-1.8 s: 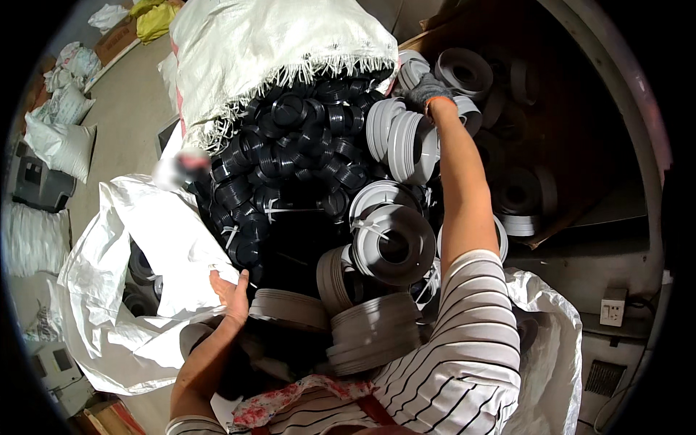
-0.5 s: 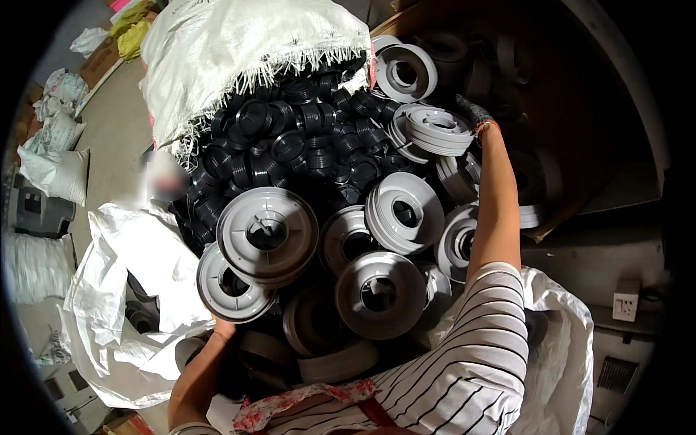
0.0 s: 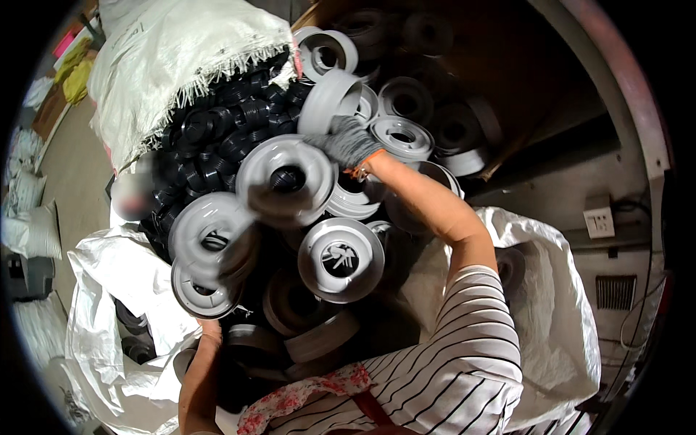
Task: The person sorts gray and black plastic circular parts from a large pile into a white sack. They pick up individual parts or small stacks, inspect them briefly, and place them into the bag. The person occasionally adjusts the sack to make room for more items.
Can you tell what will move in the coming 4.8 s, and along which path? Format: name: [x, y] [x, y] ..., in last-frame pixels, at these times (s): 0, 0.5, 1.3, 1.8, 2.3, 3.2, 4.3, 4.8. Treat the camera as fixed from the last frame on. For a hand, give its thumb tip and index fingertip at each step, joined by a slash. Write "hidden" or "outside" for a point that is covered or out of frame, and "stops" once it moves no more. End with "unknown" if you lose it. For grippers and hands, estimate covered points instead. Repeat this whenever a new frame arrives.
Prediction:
large white woven sack: hidden hidden [128, 362] [125, 347] [124, 334] [123, 358] stops
gray plastic ring lid: hidden hidden hidden hidden hidden hidden [177, 302] [142, 325]
gray plastic ring lid: hidden hidden [179, 263] [179, 263] [179, 263] [251, 298] [218, 319] [265, 252]
right hand: [316, 139]/[334, 134] [469, 128]/[472, 125] [330, 198]/[299, 164] [165, 337]/[143, 309] [160, 191]/[165, 145] [210, 270]/[224, 242] [215, 401]/[225, 393] [178, 311]/[177, 281]

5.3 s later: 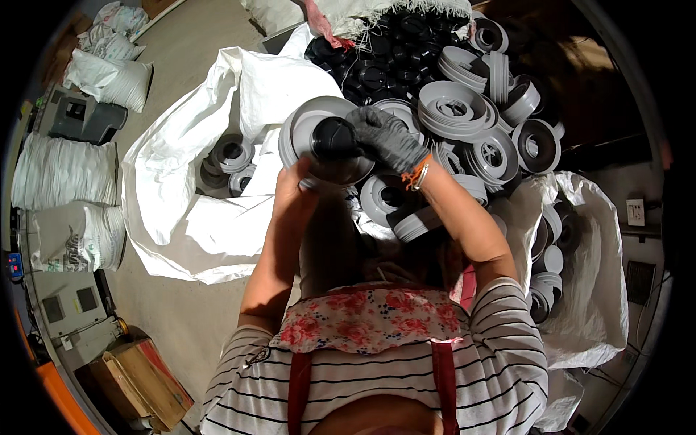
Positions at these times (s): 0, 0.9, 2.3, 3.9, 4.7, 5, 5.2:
gray plastic ring lid: [324, 141] [342, 167] [249, 149] [249, 149] hidden hidden hidden
gray plastic ring lid: [394, 125] [394, 125] [390, 133] [359, 163] [248, 154] stops
gray plastic ring lid: [452, 110] [452, 110] [452, 110] [452, 110] [365, 116] [364, 143] [374, 143]
black plastic cap: [333, 138] [351, 171] [251, 150] [251, 150] hidden hidden hidden
black plastic cap: hidden hidden [394, 59] [375, 173] [249, 155] stops
left hand: [314, 163]/[324, 156] [332, 183]/[342, 173] [396, 168]/[397, 143] [358, 183]/[361, 178] [328, 147]/[337, 140] [354, 160]/[353, 151] [376, 162]/[362, 143]
right hand: [353, 137]/[347, 124] [352, 189]/[335, 164] [383, 68]/[398, 57] [363, 170]/[373, 167] [381, 155]/[376, 133] [394, 113]/[398, 108] [384, 132]/[383, 124]

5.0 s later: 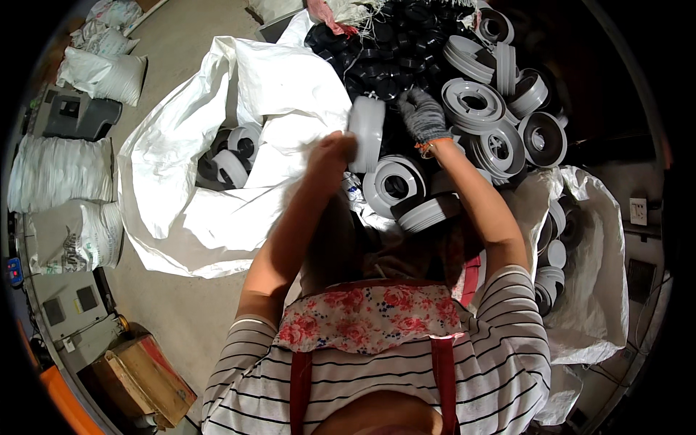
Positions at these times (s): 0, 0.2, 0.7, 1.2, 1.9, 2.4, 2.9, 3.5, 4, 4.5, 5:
gray plastic ring lid: [367, 134] [376, 134] [355, 145] [372, 154] [366, 162] [355, 162] [286, 134] [242, 158] stops
gray plastic ring lid: [394, 185] [394, 185] [394, 185] hidden hidden hidden [385, 189] [377, 150] [354, 161] [371, 167] [374, 162]
black plastic cap: hidden hidden [414, 114] [382, 152] [377, 166] [367, 165] [305, 133] hidden hidden hidden hidden
black plastic cap: hidden hidden hidden hidden hidden hidden hidden hidden [411, 103] [385, 169] [387, 168]
left hand: [357, 152]/[355, 142] [379, 153]/[365, 134] [346, 146]/[350, 141] [362, 165]/[365, 158] [365, 192]/[361, 171] [358, 190]/[355, 177] [318, 166]/[288, 143] [367, 162]/[372, 152] [362, 166]/[364, 161] [368, 193]/[372, 176] [380, 194]/[376, 179]
right hand: [397, 103]/[401, 98] [386, 123]/[385, 114] [411, 114]/[411, 107] [377, 178]/[381, 125] [369, 191]/[375, 141] [364, 167]/[370, 164] [373, 177]/[384, 153] [420, 113]/[417, 104] [427, 108]/[427, 97] [384, 195]/[381, 148] [382, 187]/[395, 156]

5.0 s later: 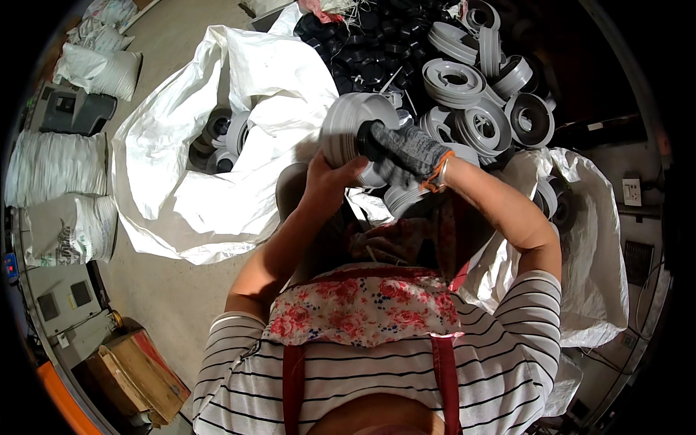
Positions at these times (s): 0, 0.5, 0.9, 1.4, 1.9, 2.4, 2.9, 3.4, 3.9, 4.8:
gray plastic ring lid: [359, 138] [239, 101] [236, 131] [236, 131] [236, 131] [236, 131] hidden hidden hidden hidden
gray plastic ring lid: [403, 198] [406, 198] [370, 166] [357, 134] [370, 151] [359, 143] [244, 105] [238, 132] stops
gray plastic ring lid: [452, 83] [452, 83] [452, 83] [452, 83] [452, 83] [452, 83] [454, 81] [359, 129] [328, 130] [369, 138]
black plastic cap: hidden hidden hidden [371, 132] [383, 149] [374, 153] hidden hidden hidden hidden
black plastic cap: hidden hidden hidden hidden hidden hidden hidden hidden [371, 108] [372, 134]
left hand: [363, 162]/[359, 149] [300, 120]/[245, 92] [350, 159]/[342, 143] [353, 150]/[353, 143] [364, 166]/[366, 162] [369, 177]/[355, 159] [292, 122]/[241, 94] [319, 137]/[333, 121] [340, 148]/[328, 138] [349, 146]/[360, 139]
right hand: [365, 156]/[379, 130] [412, 195]/[399, 173] [386, 132]/[386, 108] [371, 153]/[373, 106] [377, 167]/[380, 142] [373, 139]/[373, 172] [425, 106]/[434, 77] [386, 109]/[383, 97] [376, 118]/[387, 98] [373, 152]/[376, 128]

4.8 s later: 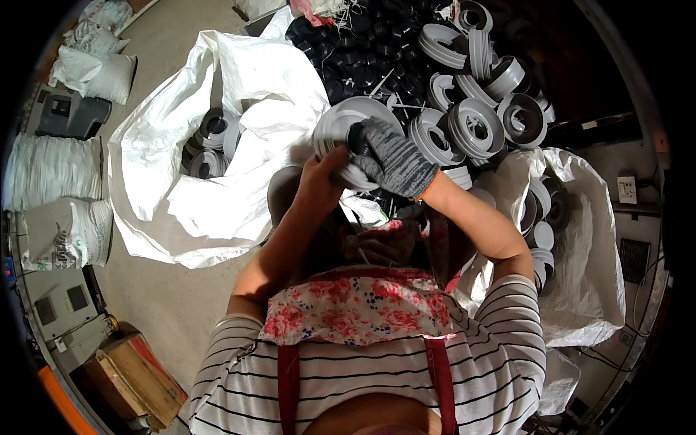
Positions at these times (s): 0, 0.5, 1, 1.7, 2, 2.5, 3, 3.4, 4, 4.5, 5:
gray plastic ring lid: [358, 141] [358, 156] [338, 143] [200, 160] stops
gray plastic ring lid: [436, 136] [436, 136] [436, 136] [356, 160] [335, 149] [359, 151] [361, 155] [328, 127] [214, 114] stops
gray plastic ring lid: [476, 128] [476, 128] [476, 128] [476, 128] [476, 128] [476, 128] [476, 128] [476, 128] [358, 148] [334, 143] [366, 152]
black plastic cap: [361, 137] [362, 156] [351, 152] hidden hidden hidden hidden hidden hidden hidden hidden
black plastic cap: hidden hidden hidden hidden [421, 133] [369, 147] [372, 153] hidden hidden hidden hidden
black plastic cap: hidden hidden hidden hidden hidden hidden hidden hidden hidden [359, 113] [373, 153]
left hand: [338, 150]/[349, 143] [343, 177]/[346, 164] [346, 177]/[336, 165] [352, 165]/[349, 156] [345, 162]/[336, 150] [350, 162]/[358, 154] [356, 168]/[359, 160] [336, 164]/[312, 139] [348, 144]/[352, 143] [342, 147]/[340, 143] [349, 157]/[358, 151]
right hand: [362, 155]/[365, 131] [366, 181]/[353, 138] [354, 151]/[364, 170] [381, 152]/[384, 139] [423, 135]/[425, 126] [370, 157]/[378, 133] [371, 154]/[377, 155] [374, 141]/[386, 142] [371, 149]/[371, 132] [365, 121]/[365, 110] [376, 178]/[366, 130]

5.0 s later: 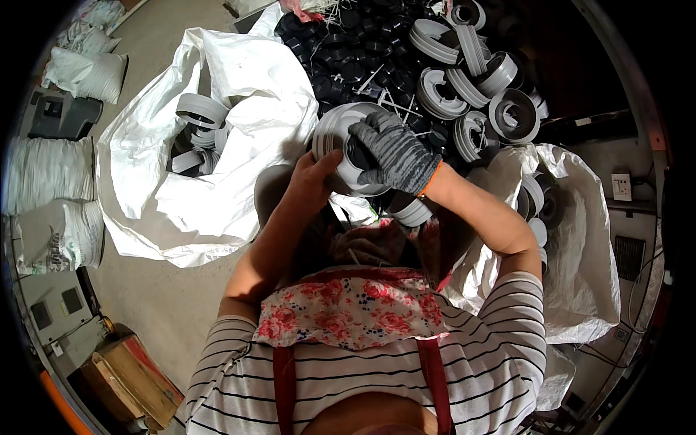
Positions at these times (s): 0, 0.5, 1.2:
gray plastic ring lid: [353, 149] [359, 164] [348, 141]
black plastic cap: [361, 149] [369, 166] [365, 148]
left hand: [336, 154]/[346, 147] [350, 172]/[355, 164] [357, 181]/[345, 164]
right hand: [365, 175]/[354, 126] [368, 187]/[359, 140] [361, 148]/[360, 151]

